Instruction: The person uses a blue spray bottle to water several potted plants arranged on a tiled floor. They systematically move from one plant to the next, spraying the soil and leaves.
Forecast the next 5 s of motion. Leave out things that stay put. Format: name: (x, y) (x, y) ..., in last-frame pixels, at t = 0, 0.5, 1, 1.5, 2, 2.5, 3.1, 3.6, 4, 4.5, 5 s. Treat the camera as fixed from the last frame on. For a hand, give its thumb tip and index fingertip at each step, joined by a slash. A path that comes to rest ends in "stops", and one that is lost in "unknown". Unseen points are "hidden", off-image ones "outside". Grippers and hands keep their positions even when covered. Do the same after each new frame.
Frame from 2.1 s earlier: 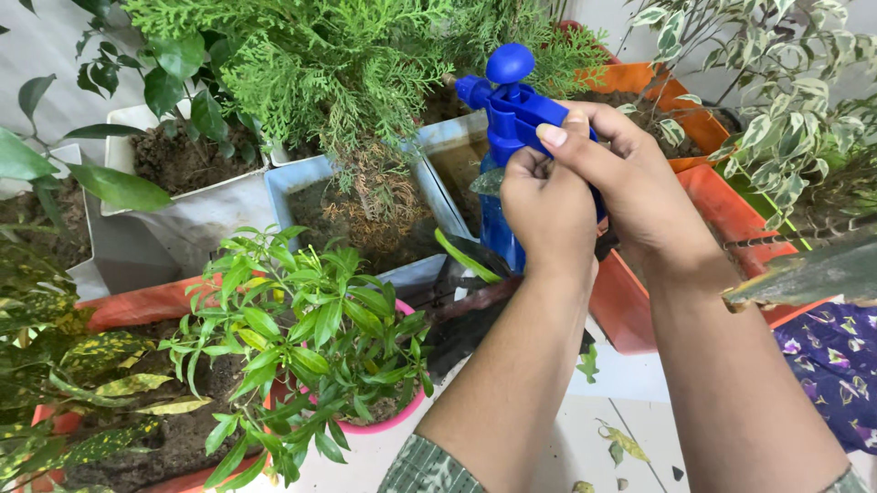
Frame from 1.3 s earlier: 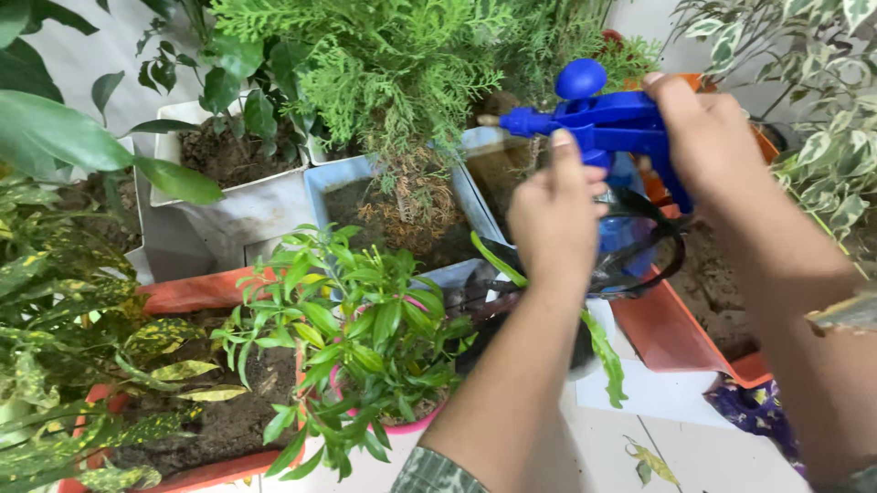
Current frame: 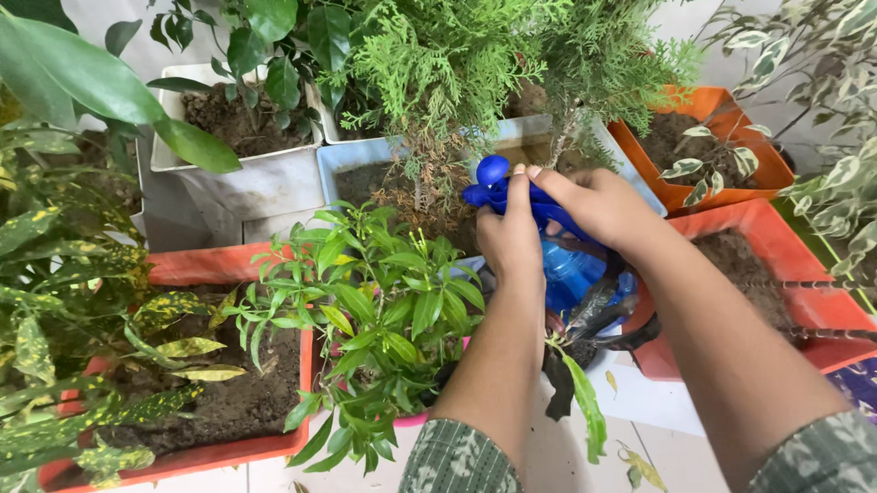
blue pump spray bottle: (559, 249) (551, 260) (560, 258) (575, 249) (579, 256) (582, 251) (583, 241) (584, 246) (581, 251) (574, 256) (574, 257)
left hand: (519, 170)/(514, 192) (511, 178)/(514, 201) (478, 134)/(455, 109) (540, 211)/(523, 143) (481, 76)/(457, 49) (525, 213)/(531, 154) (583, 214)/(558, 204) (586, 219)/(553, 203) (582, 225)/(539, 210) (573, 221)/(535, 214) (569, 220)/(528, 214)
right hand: (534, 171)/(551, 221) (532, 195)/(550, 243) (550, 187)/(570, 235) (585, 172)/(588, 221) (584, 176)/(589, 227) (596, 167)/(593, 216) (602, 172)/(592, 205) (600, 168)/(594, 207) (590, 178)/(584, 214) (572, 187)/(573, 223) (572, 184)/(572, 220)

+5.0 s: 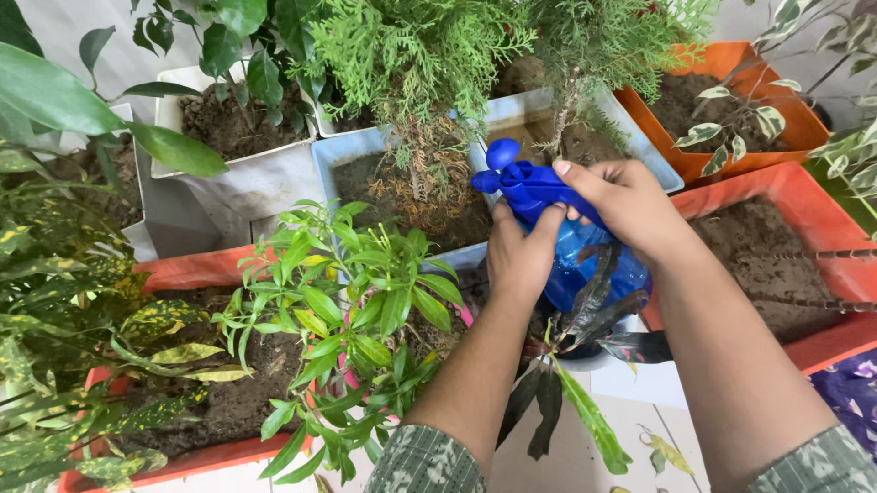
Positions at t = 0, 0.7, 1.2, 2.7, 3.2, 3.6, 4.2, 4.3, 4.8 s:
blue pump spray bottle: (569, 241) (569, 240) (570, 242) (582, 241) (713, 241) (759, 395) (737, 394) (727, 401) (715, 391)
left hand: (561, 203)/(520, 199) (556, 204)/(517, 197) (560, 206)/(515, 194) (568, 230)/(515, 188) (717, 250)/(677, 217) (847, 344)/(859, 286) (833, 316)/(765, 311) (842, 300)/(763, 304) (761, 299)/(694, 316)
right hand: (560, 165)/(564, 203) (564, 167)/(565, 202) (568, 165)/(571, 203) (593, 161)/(597, 205) (829, 142)/(767, 154) (850, 281)/(799, 283) (827, 289)/(767, 287) (835, 291)/(774, 273) (838, 288)/(745, 292)

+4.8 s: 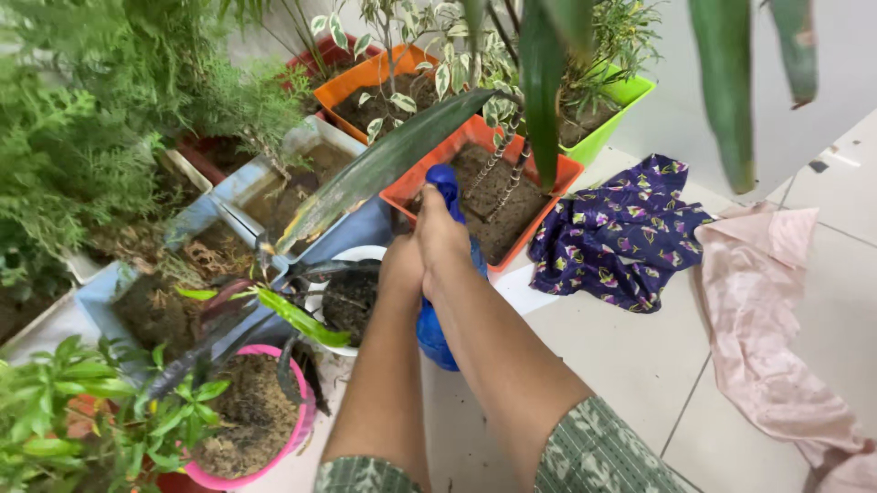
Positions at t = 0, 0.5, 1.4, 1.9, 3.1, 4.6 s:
blue pump spray bottle: (438, 288) (450, 297) (447, 294) (445, 296) (463, 306) (453, 299)
left hand: (423, 215)/(420, 247) (445, 226)/(440, 249) (421, 216)/(428, 254) (429, 220)/(433, 240) (462, 236)/(455, 254) (461, 232)/(451, 258)
right hand: (429, 188)/(413, 217) (425, 226)/(429, 241) (403, 216)/(412, 230) (409, 224)/(414, 242) (452, 226)/(449, 240) (453, 218)/(456, 243)

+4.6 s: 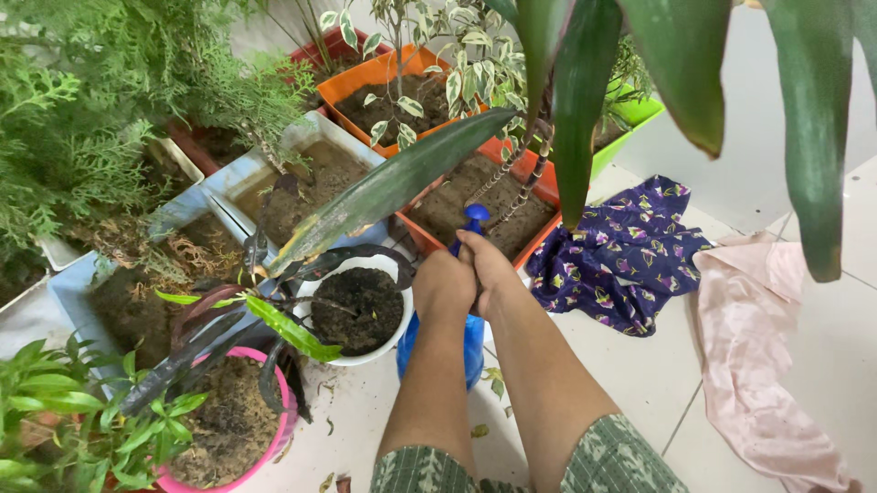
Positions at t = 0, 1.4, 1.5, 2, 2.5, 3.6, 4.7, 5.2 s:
left hand: (468, 245)/(454, 270) (469, 242)/(454, 269) (467, 239)/(453, 271) (451, 215)/(435, 212) (445, 165)/(442, 165) (444, 222)/(451, 201) (449, 240)/(455, 208) (455, 216)/(453, 152)
right hand: (460, 228)/(461, 255) (463, 226)/(454, 253) (465, 227)/(448, 254) (451, 253)/(462, 279) (443, 265)/(447, 277) (447, 272)/(445, 288) (452, 273)/(445, 290) (451, 264)/(451, 283)

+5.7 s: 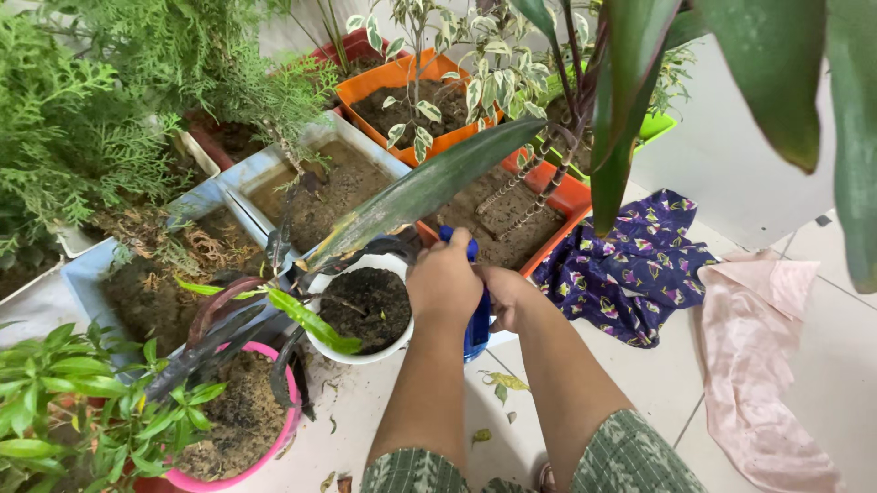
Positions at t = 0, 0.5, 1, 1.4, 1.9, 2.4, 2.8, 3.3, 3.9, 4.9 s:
blue pump spray bottle: (474, 318) (476, 317) (474, 315) (467, 317) (475, 316) (468, 314) (466, 317) (466, 300) (468, 308) (467, 316)
left hand: (464, 268)/(466, 243) (474, 212)/(464, 197) (466, 268)/(464, 226) (472, 251)/(469, 219) (469, 231)/(473, 173) (466, 265)/(441, 224) (453, 234)/(437, 255) (449, 214)/(446, 251) (460, 218)/(456, 249) (464, 233)/(453, 264)
right hand: (469, 265)/(466, 283) (469, 275)/(465, 287) (470, 265)/(469, 282) (472, 273)/(465, 287) (471, 263)/(468, 282) (479, 228)/(465, 276) (447, 215)/(438, 246) (458, 203)/(433, 223) (441, 224)/(439, 241) (449, 226)/(446, 248)

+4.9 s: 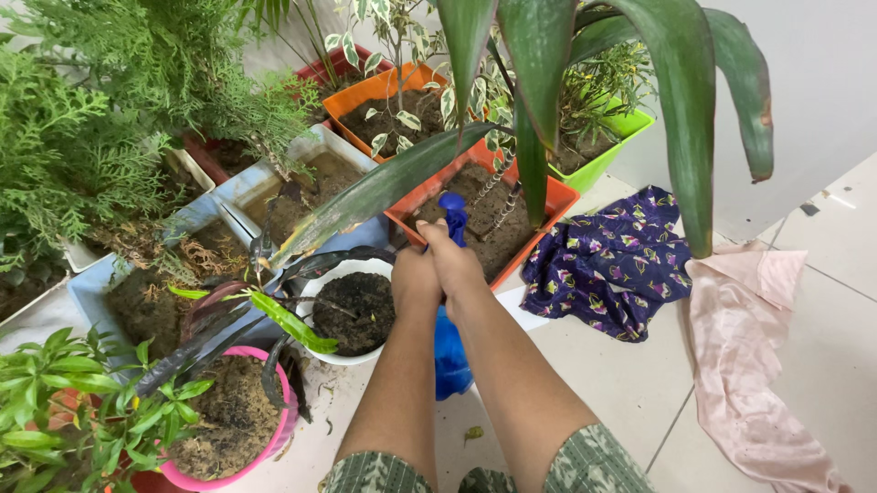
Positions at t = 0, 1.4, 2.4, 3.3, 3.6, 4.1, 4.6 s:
blue pump spray bottle: (447, 312) (444, 321) (447, 327) (446, 329) (445, 330) (447, 326) (450, 323)
left hand: (441, 231)/(434, 262) (433, 234)/(428, 265) (437, 255)/(434, 268) (448, 248)/(443, 276) (447, 249)/(446, 278) (448, 246)/(447, 275) (446, 240)/(442, 268)
right hand: (424, 225)/(425, 247) (418, 233)/(416, 258) (422, 245)/(420, 265) (425, 242)/(429, 278) (426, 246)/(424, 275) stops

